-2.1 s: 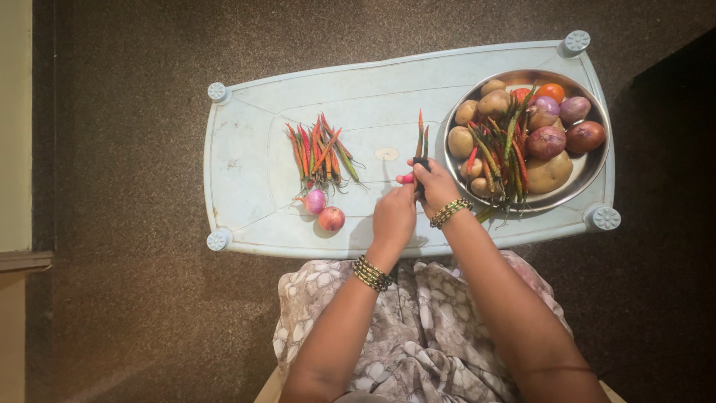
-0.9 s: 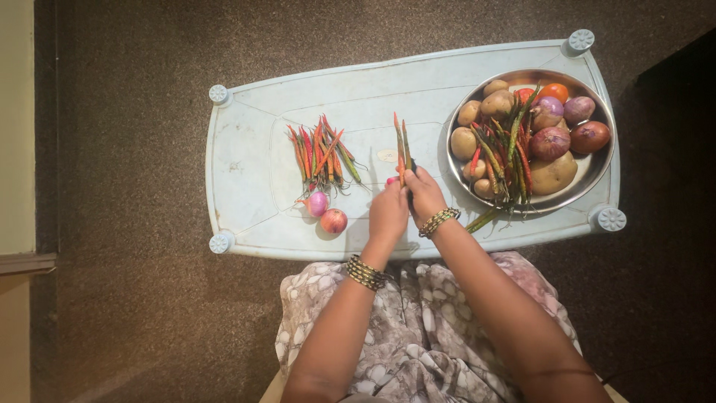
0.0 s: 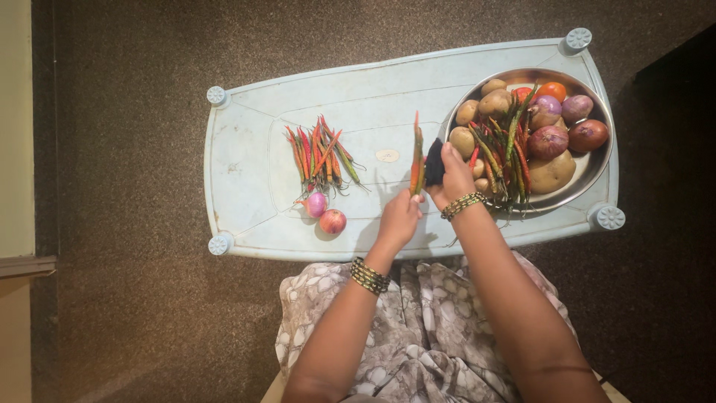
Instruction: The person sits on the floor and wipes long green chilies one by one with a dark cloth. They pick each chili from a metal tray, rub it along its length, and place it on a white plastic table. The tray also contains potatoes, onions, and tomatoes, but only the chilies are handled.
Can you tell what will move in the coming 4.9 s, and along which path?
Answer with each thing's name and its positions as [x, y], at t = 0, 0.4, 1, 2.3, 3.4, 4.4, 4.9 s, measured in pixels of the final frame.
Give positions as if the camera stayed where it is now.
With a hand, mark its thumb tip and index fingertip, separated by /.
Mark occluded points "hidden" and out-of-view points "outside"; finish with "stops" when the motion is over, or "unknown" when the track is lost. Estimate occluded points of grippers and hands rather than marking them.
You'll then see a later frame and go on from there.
small bunch of red and green chilies: [417, 159] [406, 149] [438, 164] [426, 160] [415, 150] [442, 173] [401, 152]
dark cloth with pink trim: [434, 163] [400, 178] [438, 166] [422, 169] [407, 175] [451, 161] [403, 187]
left hand: [416, 197]/[418, 202] [403, 191]/[402, 194] [428, 199]/[419, 205] [422, 193]/[416, 198] [410, 188]/[408, 193] [426, 200]/[419, 204] [398, 195]/[399, 187]
right hand: [449, 141]/[433, 143] [400, 174]/[393, 176] [439, 152]/[436, 151] [426, 163]/[420, 158] [408, 168]/[402, 167] [456, 142]/[451, 139] [407, 175]/[400, 170]

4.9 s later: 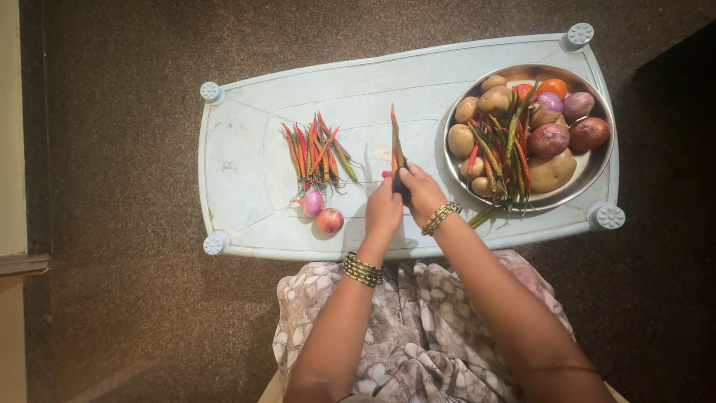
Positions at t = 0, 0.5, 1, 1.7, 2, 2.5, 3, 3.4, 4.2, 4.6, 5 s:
small bunch of red and green chilies: [397, 147] [409, 149] [428, 152] [404, 152] [412, 146] [431, 148] [439, 168] [436, 172] [416, 150] [425, 152] [436, 165]
dark cloth with pink trim: [399, 182] [411, 175] [429, 164] [403, 181] [407, 177] [425, 169] [443, 160] [449, 156] [412, 165] [421, 162] [442, 156]
left hand: [395, 192]/[396, 183] [411, 198]/[407, 193] [420, 195]/[416, 197] [406, 186]/[413, 192] [405, 189]/[408, 191] [420, 191]/[417, 186] [428, 198]/[419, 203] [426, 197]/[420, 203] [407, 181]/[415, 194] [415, 188]/[420, 201] [418, 191]/[422, 203]
right hand: [404, 171]/[397, 166] [413, 163]/[407, 163] [434, 149]/[425, 150] [400, 171]/[397, 174] [403, 167]/[400, 166] [422, 153]/[418, 153] [446, 142]/[442, 142] [473, 132]/[451, 135] [415, 155]/[410, 157] [429, 147]/[420, 146] [462, 135]/[453, 129]

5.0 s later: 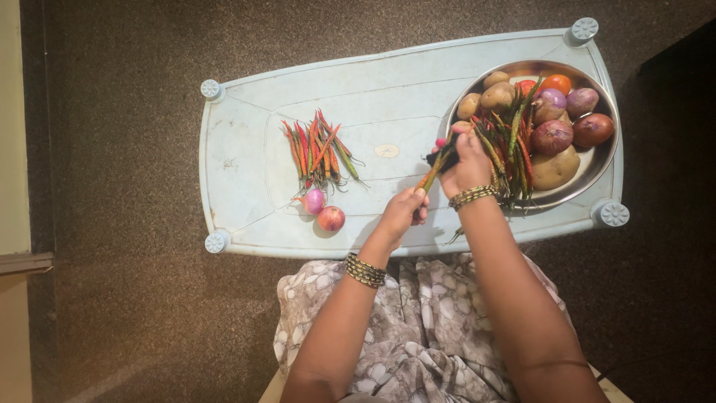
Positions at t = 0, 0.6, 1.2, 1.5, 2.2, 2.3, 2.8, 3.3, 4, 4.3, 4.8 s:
small bunch of red and green chilies: [437, 163] [402, 151] [429, 155] [443, 171] [406, 151] [401, 149] [418, 149] [433, 163] [404, 152] [410, 153] [424, 155]
dark cloth with pink trim: [444, 154] [405, 173] [432, 160] [447, 158] [409, 176] [399, 176] [409, 172] [432, 160] [390, 178] [397, 176] [415, 170]
left hand: [419, 190]/[424, 203] [404, 185]/[404, 181] [422, 196]/[419, 198] [430, 203]/[428, 200] [408, 187]/[410, 191] [401, 186]/[405, 186] [414, 191]/[408, 195] [424, 195]/[414, 201] [401, 190]/[397, 191] [406, 189]/[403, 191] [419, 191]/[412, 192]
right hand: [464, 133]/[455, 128] [400, 172]/[396, 160] [427, 152]/[423, 145] [455, 136]/[444, 138] [421, 158]/[406, 167] [395, 171]/[392, 173] [410, 163]/[408, 165] [434, 148]/[433, 151] [395, 175]/[387, 175] [402, 172]/[396, 171] [420, 161]/[415, 158]

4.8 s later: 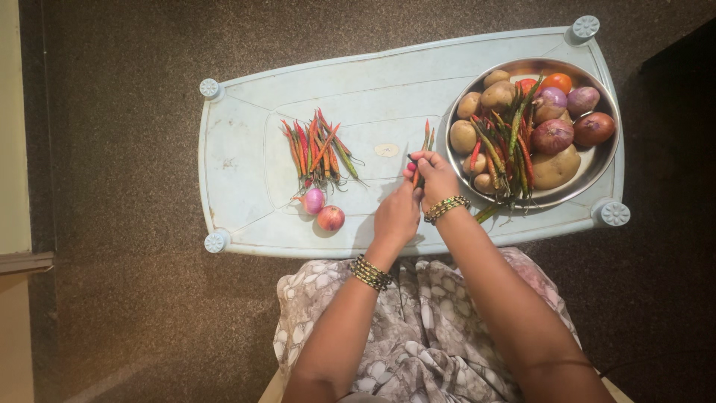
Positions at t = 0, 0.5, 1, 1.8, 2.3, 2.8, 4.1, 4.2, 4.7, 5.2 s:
small bunch of red and green chilies: [424, 153] [433, 165] [428, 156] [418, 148] [434, 161] [419, 153] [434, 162] [436, 166] [403, 147] [419, 149]
dark cloth with pink trim: [415, 169] [434, 159] [466, 147] [413, 168] [437, 154] [435, 161] [439, 154] [442, 154] [393, 173] [405, 171]
left hand: [419, 190]/[412, 191] [426, 194]/[417, 199] [422, 190]/[415, 197] [413, 188]/[409, 192] [422, 193]/[413, 198] [412, 188]/[407, 192] [421, 194]/[412, 200] [421, 195]/[412, 201] [403, 185]/[399, 188] [411, 188]/[407, 190]
right hand: [421, 160]/[416, 157] [440, 147]/[436, 144] [485, 136]/[475, 128] [414, 160]/[409, 159] [437, 144]/[434, 142] [451, 136]/[430, 144] [440, 143]/[436, 141] [445, 140]/[441, 137] [402, 164]/[392, 164] [410, 164]/[404, 162]

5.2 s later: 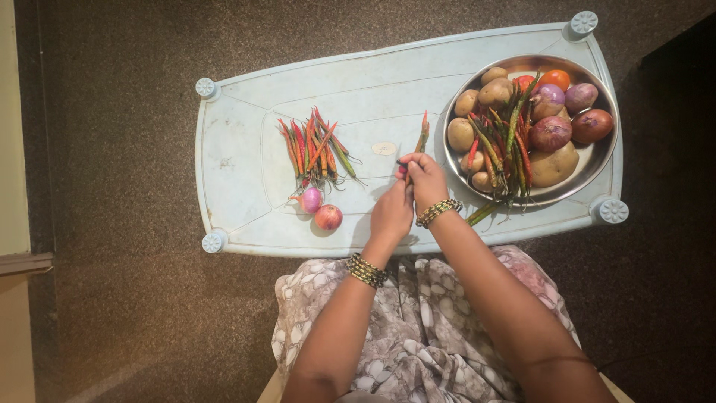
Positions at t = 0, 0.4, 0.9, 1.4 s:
small bunch of red and green chilies: [418, 148] [428, 161] [420, 157] [414, 150]
dark cloth with pink trim: [404, 170] [425, 159] [458, 146] [408, 169]
right hand: [409, 163]/[403, 161] [432, 149]/[425, 145] [473, 132]/[465, 126] [410, 156]/[405, 154]

